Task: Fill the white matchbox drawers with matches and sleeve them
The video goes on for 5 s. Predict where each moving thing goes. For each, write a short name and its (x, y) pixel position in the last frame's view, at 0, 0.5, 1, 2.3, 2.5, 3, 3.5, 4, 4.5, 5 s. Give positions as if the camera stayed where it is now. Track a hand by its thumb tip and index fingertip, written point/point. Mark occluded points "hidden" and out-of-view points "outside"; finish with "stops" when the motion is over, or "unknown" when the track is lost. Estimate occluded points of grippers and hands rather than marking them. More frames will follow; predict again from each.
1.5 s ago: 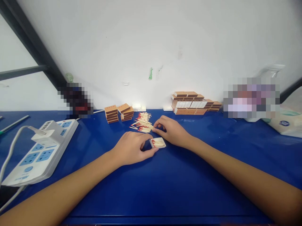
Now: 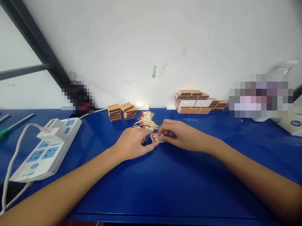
white matchbox drawer: (157, 138) (160, 141) (162, 144) (163, 145) (163, 145) (157, 135) (158, 138) (158, 139) (160, 139) (159, 136)
red-tipped match: hidden hidden hidden hidden (151, 127) (158, 125) (157, 135) (157, 138) hidden hidden
left hand: (157, 143)/(153, 138) (158, 147)/(154, 142) (159, 149)/(156, 143) (160, 150)/(158, 144) (161, 151)/(158, 144) (155, 141)/(152, 135) (157, 144)/(154, 138) (156, 145)/(150, 142) (158, 146)/(154, 140) (157, 142)/(153, 136)
right hand: (160, 137)/(160, 138) (160, 127)/(161, 127) (159, 126)/(158, 127) (157, 128)/(157, 127) (155, 128)/(156, 129) (163, 126)/(164, 128) (160, 134)/(160, 137) (160, 136)/(157, 138) (159, 129)/(159, 129) (161, 127)/(163, 129)

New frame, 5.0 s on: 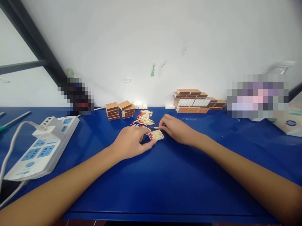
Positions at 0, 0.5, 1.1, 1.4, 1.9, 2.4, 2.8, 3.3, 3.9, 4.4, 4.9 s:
white matchbox drawer: (156, 135) (155, 136) (155, 138) (156, 138) (156, 138) (157, 138) (160, 138) (159, 139) (156, 130) (151, 121) (151, 122)
brown matchbox sleeve: (221, 101) (221, 101) (221, 101) (221, 101) (221, 101) (221, 101) (221, 101) (224, 99) (234, 76) (163, 114) (160, 117)
red-tipped match: (156, 127) (154, 133) (154, 136) (155, 137) (155, 137) hidden hidden hidden hidden hidden hidden
left hand: (154, 141)/(150, 135) (154, 141)/(151, 135) (155, 142)/(150, 138) (155, 143)/(150, 138) (155, 144)/(149, 141) (155, 143)/(152, 137) (156, 144)/(154, 136) (156, 146)/(153, 139) (154, 137)/(150, 131) (148, 127)/(144, 121) (150, 128)/(146, 121)
right hand: (159, 126)/(161, 128) (158, 132)/(159, 134) (156, 138)/(157, 138) (158, 136)/(159, 138) (158, 136)/(158, 139) (160, 126)/(161, 128) (170, 112)/(170, 115) (223, 95)/(222, 100) (240, 77)/(242, 79) (164, 112)/(168, 117) (163, 115)/(161, 111)

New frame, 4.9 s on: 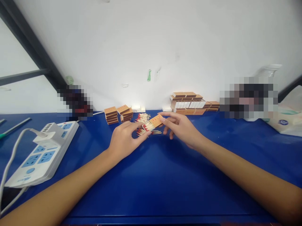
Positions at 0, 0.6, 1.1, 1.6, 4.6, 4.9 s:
white matchbox drawer: (149, 126) (147, 133) (145, 141) hidden hidden hidden
brown matchbox sleeve: (156, 121) (148, 131) (148, 136) (151, 135) (121, 109) (120, 110)
left hand: (148, 132)/(144, 125) (152, 143)/(146, 128) (146, 129)/(148, 130) (154, 136)/(152, 128) unknown
right hand: (160, 119)/(158, 115) (153, 131)/(144, 121) (149, 140)/(148, 144) (148, 144)/(144, 131) (118, 111)/(127, 101) (122, 120)/(119, 105)

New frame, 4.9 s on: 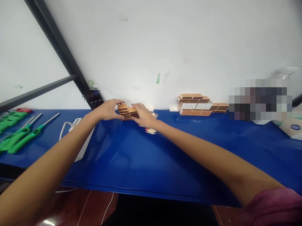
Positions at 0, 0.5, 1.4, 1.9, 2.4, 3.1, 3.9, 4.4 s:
brown matchbox sleeve: (133, 109) (131, 109) (123, 108) (125, 107) (125, 109) (127, 108) stops
white matchbox drawer: hidden hidden hidden hidden hidden hidden (159, 137) (164, 143)
left hand: (125, 118)/(125, 103) (126, 120)/(127, 112) (120, 119)/(122, 107) (122, 118)/(125, 108) (125, 118)/(128, 108) (135, 100)/(132, 98) (166, 143)/(156, 133) (165, 149)/(159, 142)
right hand: (133, 117)/(131, 104) (135, 121)/(131, 113) (128, 121)/(124, 111) (130, 120)/(127, 109) (128, 122)/(125, 110) (135, 110)/(134, 108) (166, 141)/(168, 143) (169, 131)/(168, 130)

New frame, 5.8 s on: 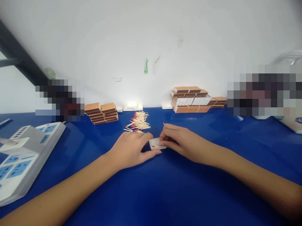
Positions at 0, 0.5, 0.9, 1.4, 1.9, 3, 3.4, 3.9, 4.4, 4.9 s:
red-tipped match: (164, 124) (164, 126) (160, 132) (157, 154) hidden hidden hidden hidden hidden hidden
small bunch of red-tipped matches: hidden hidden hidden hidden hidden (154, 121) (161, 134) (161, 143) (159, 145) (158, 148)
left hand: (160, 152)/(151, 141) (161, 155)/(153, 141) (163, 156)/(153, 142) (164, 160)/(151, 150) (162, 158)/(149, 146) (161, 157)/(148, 147) (161, 153)/(149, 144) (162, 153)/(151, 142) (162, 153)/(150, 143) (163, 156)/(149, 148)
right hand: (161, 142)/(164, 146) (164, 129)/(171, 129) (165, 131)/(168, 135) (157, 151)/(165, 156) (152, 139)/(154, 133) (152, 125)/(159, 127) (162, 138)/(164, 140) (162, 145)/(163, 147) (162, 145)/(163, 147) (158, 148)/(159, 151)

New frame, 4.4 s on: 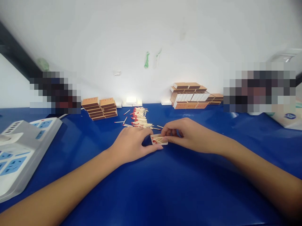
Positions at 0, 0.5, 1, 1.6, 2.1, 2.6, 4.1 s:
small bunch of red-tipped matches: (159, 139) (159, 142) (159, 143) (158, 145) (158, 145) (161, 142) (160, 143)
left hand: (163, 146)/(151, 138) (163, 150)/(150, 143) (165, 152)/(149, 144) (165, 153)/(147, 144) (165, 153)/(149, 144) (167, 156)/(152, 142) (167, 155)/(151, 143)
right hand: (163, 139)/(164, 141) (159, 141)/(159, 144) (156, 140)/(161, 145) (159, 143)/(164, 146) (158, 144)/(164, 148) (165, 147)/(168, 144) (161, 144)/(166, 146)

